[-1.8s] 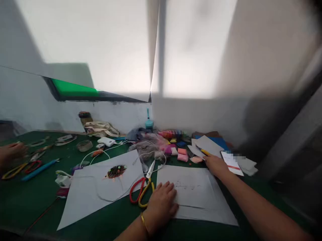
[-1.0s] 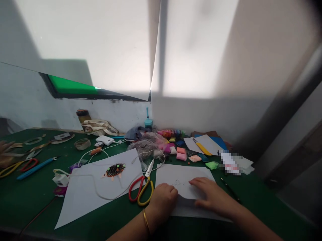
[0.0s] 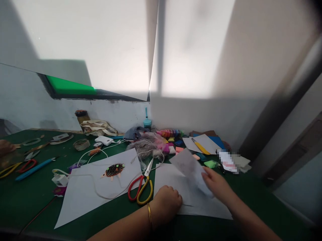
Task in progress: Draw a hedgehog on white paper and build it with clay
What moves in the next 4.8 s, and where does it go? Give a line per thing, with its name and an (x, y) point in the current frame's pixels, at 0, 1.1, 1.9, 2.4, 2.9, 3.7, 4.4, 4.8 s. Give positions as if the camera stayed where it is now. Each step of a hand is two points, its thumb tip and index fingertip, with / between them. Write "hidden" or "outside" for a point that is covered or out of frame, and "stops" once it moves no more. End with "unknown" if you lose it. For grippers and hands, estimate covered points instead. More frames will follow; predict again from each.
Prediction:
black pen: hidden hidden hidden hidden hidden (226, 184) (198, 182) (197, 181)
white paper sheet with small scribbles: (190, 170) (205, 217) (222, 207) (252, 191) (202, 205) (215, 220) hidden hidden
white drawing paper sheet: (186, 191) (194, 186) (190, 188) (189, 172) (188, 172) (185, 187) stops
left hand: (176, 210)/(178, 201) (176, 194)/(180, 195) (181, 219)/(182, 210) (170, 188)/(175, 188) (171, 190)/(177, 186) (180, 209)/(181, 208) (193, 220)/(193, 206) unknown
right hand: (204, 173)/(199, 169) (202, 180)/(198, 179) (211, 180)/(205, 179) (261, 177)/(257, 178) (198, 176)/(194, 171) (228, 189)/(225, 178) (196, 186)/(194, 179) (194, 179)/(192, 177)

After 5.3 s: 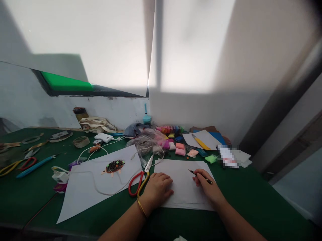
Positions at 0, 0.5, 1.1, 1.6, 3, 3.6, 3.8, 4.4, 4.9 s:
black pen: (201, 177) (189, 179) (188, 182) (188, 182) (188, 184) (190, 183) (191, 182) (188, 184) (188, 183)
right hand: (197, 172)/(194, 172) (183, 177)/(181, 177) (183, 182)/(181, 181) (182, 180)/(181, 183) (182, 182)/(180, 184) (184, 181)/(183, 183) (185, 179)/(184, 182) (182, 183)/(180, 184) (183, 182)/(182, 184)

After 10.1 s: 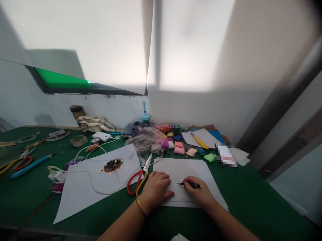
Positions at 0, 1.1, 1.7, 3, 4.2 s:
right hand: (185, 183)/(183, 184) (187, 182)/(185, 184) (187, 182)/(185, 184) (189, 181)/(187, 183) (186, 177)/(183, 178)

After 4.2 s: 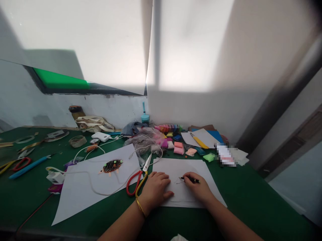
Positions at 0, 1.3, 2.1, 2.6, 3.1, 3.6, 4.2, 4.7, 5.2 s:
black pen: (190, 179) (191, 179) (193, 182) (194, 180) (191, 178) (191, 178) (190, 178) (194, 176) (199, 174)
right hand: (185, 177)/(183, 178) (187, 176)/(185, 178) (189, 180)/(187, 183) (190, 177)/(187, 179) (187, 176)/(184, 177) (186, 176)/(184, 178) (186, 175)/(184, 177) (189, 173)/(187, 174) (196, 172)/(194, 173)

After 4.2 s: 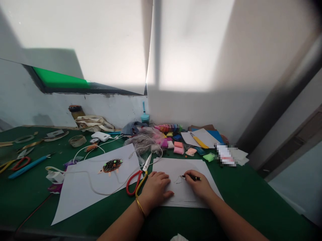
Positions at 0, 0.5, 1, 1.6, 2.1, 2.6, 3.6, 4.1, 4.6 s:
black pen: (190, 177) (194, 175) (199, 173) (210, 178) (214, 183) (206, 185) (195, 187) (203, 187) (215, 187)
right hand: (186, 175)/(184, 176) (189, 173)/(187, 174) (196, 172)/(194, 173) (206, 176)/(204, 177) (210, 181)/(207, 183) (201, 182)/(198, 180) (190, 185)/(186, 185) (197, 184)/(194, 184) (210, 184)/(207, 184)

